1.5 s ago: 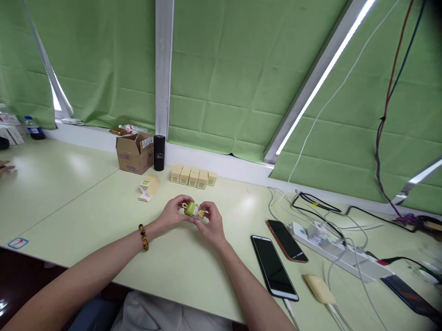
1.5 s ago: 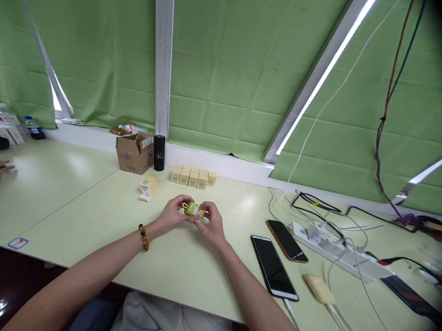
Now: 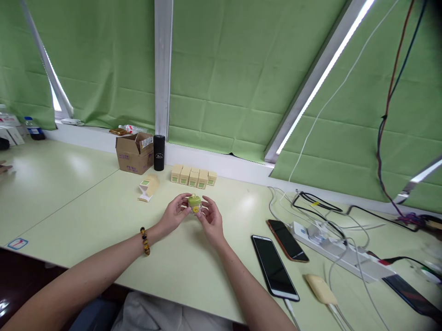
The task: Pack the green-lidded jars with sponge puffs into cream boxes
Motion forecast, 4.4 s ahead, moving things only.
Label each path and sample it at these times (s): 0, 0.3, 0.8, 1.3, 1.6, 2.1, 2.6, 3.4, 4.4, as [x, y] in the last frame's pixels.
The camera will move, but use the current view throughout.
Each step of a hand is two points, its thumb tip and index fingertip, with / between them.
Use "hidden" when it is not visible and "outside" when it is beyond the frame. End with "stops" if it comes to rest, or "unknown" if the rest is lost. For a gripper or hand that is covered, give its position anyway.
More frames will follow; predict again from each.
left hand: [193, 207]/[192, 196] [193, 207]/[194, 198] [193, 206]/[194, 198] [193, 206]/[194, 200] [193, 206]/[193, 200] [195, 212]/[193, 198] [191, 212]/[195, 200] [192, 212]/[192, 195] [191, 217]/[191, 206]
right hand: [197, 211]/[203, 198] [197, 213]/[200, 200] [197, 212]/[203, 198] [197, 213]/[201, 201] [198, 212]/[200, 200] [204, 209]/[205, 201] [201, 212]/[199, 202] [207, 207]/[203, 204] [204, 208]/[204, 206]

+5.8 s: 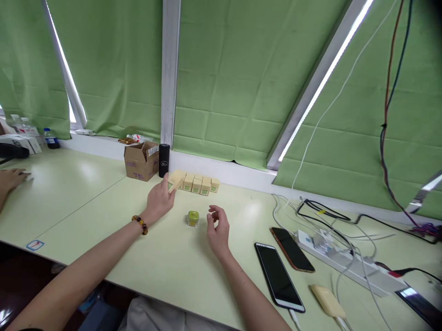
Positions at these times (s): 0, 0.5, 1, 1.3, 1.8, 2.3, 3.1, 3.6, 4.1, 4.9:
cream box with green label: [175, 180] [203, 200] [200, 206] [199, 208] [198, 204] [197, 220] [196, 207] [197, 206] [197, 207] [198, 210]
left hand: [174, 190]/[167, 173] [198, 217]/[196, 194] [191, 216]/[199, 204] [193, 219]/[198, 204] [192, 217]/[193, 202] [190, 224]/[191, 226] [193, 219]/[185, 199] [189, 213]/[195, 201] [193, 214]/[196, 202] [194, 219]/[197, 200]
right hand: [210, 214]/[209, 208] [206, 217]/[201, 206] [209, 219]/[203, 209] [207, 221]/[203, 208] [205, 221]/[204, 209] [200, 229]/[206, 222] [204, 223]/[211, 210] [208, 218]/[203, 206] [204, 218]/[202, 206] [205, 214]/[204, 205]

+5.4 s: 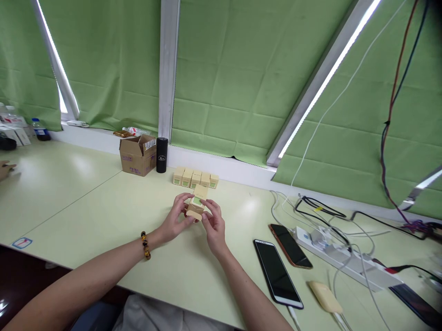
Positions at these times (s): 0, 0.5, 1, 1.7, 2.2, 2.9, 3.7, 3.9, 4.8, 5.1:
green-lidded jar with sponge puff: hidden hidden hidden hidden [192, 214] [192, 214] [202, 216] [204, 214] [203, 207] [200, 210]
cream box with green label: [197, 205] [196, 204] [195, 204] [196, 202] [193, 193] [188, 194] [189, 206] [192, 214] [193, 221] [193, 223]
left hand: [195, 216]/[195, 197] [192, 212]/[190, 198] [192, 212]/[191, 199] [193, 211]/[191, 203] [193, 211]/[192, 196] [187, 201]/[182, 193] [186, 214]/[184, 201] [188, 222]/[189, 207] [193, 211]/[196, 202] [193, 212]/[196, 203]
right hand: [204, 213]/[202, 202] [198, 218]/[199, 203] [198, 217]/[199, 203] [201, 214]/[198, 205] [196, 218]/[197, 202] [190, 231]/[183, 224] [205, 222]/[206, 206] [208, 220]/[208, 206] [208, 214]/[212, 205] [203, 216]/[207, 204]

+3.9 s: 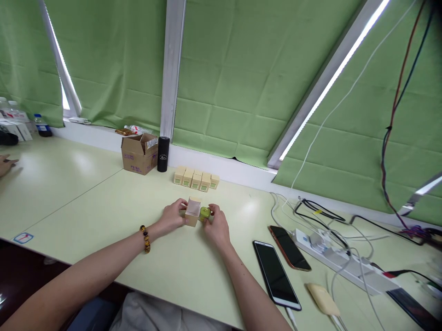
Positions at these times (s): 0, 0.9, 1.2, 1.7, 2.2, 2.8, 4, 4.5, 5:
green-lidded jar with sponge puff: [204, 214] [204, 207] [200, 209] [201, 212] [195, 216] [195, 218] hidden hidden hidden
cream box with green label: [192, 213] [194, 221] stops
left hand: [188, 221]/[189, 207] [193, 211]/[197, 202] [193, 212]/[197, 203] [186, 212]/[195, 202] [185, 214]/[195, 203] [186, 214]/[196, 202] [192, 213]/[191, 203] [192, 213]/[194, 211] [190, 212]/[193, 211]
right hand: [208, 220]/[209, 206] [208, 214]/[213, 205] [203, 216]/[207, 204] [202, 218]/[203, 209] [202, 216]/[197, 215] [198, 215]/[196, 215] [200, 214]/[206, 205] [201, 217]/[204, 207] [205, 216]/[203, 216]

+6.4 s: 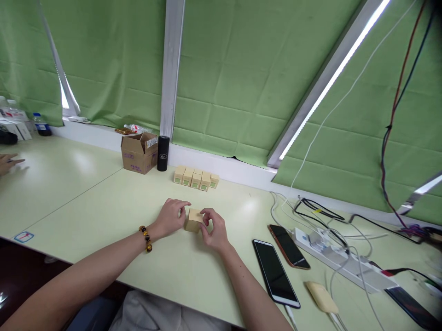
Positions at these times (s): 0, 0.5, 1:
cream box with green label: [195, 220] [199, 213] [199, 208]
right hand: [200, 226]/[200, 216] [212, 216]/[212, 210] [212, 210]/[214, 205]

